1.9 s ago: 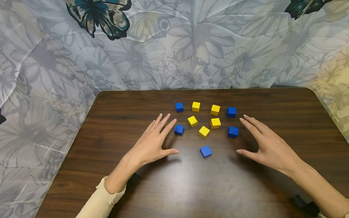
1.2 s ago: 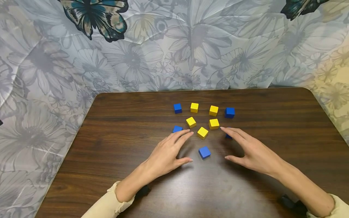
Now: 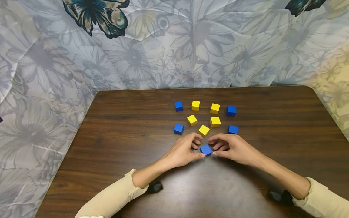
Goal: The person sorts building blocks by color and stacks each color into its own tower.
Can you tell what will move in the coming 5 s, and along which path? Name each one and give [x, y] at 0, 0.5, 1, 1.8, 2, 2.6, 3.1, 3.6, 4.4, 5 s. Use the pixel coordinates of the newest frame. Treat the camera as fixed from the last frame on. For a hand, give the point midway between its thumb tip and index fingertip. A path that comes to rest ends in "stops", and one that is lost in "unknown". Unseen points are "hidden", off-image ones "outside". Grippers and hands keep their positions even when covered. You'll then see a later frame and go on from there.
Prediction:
blue cube block: [206, 150] [206, 150] [205, 150] [193, 142] [190, 140] [178, 138] [169, 138] [164, 139] [158, 142] [156, 143]
left hand: [209, 148] [208, 152] [208, 151] [196, 143] [191, 141] [180, 139] [170, 139] [165, 139] [160, 142] [157, 144]
right hand: [216, 149] [214, 151] [214, 151] [202, 144] [198, 143] [186, 141] [176, 141] [171, 141] [165, 145] [162, 146]

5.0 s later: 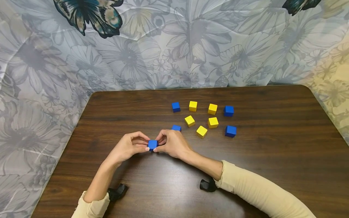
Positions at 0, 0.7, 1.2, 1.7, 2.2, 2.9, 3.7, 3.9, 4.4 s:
right hand: [159, 147] [159, 150] [159, 150] [160, 150] [164, 145] [176, 129] [181, 129] stops

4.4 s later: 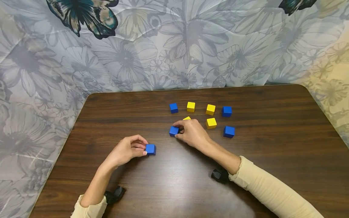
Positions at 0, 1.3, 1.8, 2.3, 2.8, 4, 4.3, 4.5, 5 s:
blue cube block: [174, 131] [171, 134] [168, 138] [164, 143] [162, 146] stops
right hand: [179, 131] [175, 133] [171, 139] [168, 144] [166, 147] [163, 149] stops

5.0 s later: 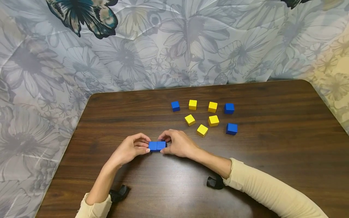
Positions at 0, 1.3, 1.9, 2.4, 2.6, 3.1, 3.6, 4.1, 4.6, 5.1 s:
right hand: [164, 147] [190, 125] [204, 119] [215, 113] [218, 114] [227, 116] [232, 120] [235, 125] [236, 128] [237, 129]

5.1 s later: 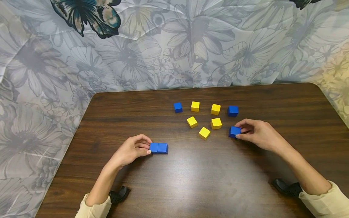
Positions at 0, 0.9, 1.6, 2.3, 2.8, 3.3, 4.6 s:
blue cube block: [235, 132] [236, 125] [227, 126] [215, 123] [208, 123] [197, 125] [176, 131]
right hand: [241, 132] [243, 126] [234, 126] [221, 124] [214, 125] [204, 127] [183, 133]

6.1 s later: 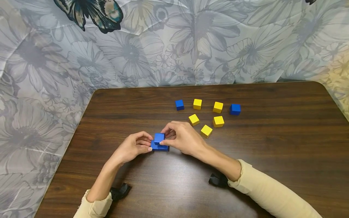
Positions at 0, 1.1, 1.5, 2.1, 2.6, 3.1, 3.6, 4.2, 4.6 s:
blue cube block: [159, 139] [154, 142] stops
right hand: [166, 140] [160, 144] [160, 144] [160, 144] [159, 144] [159, 144] [159, 144] [170, 132] [179, 124]

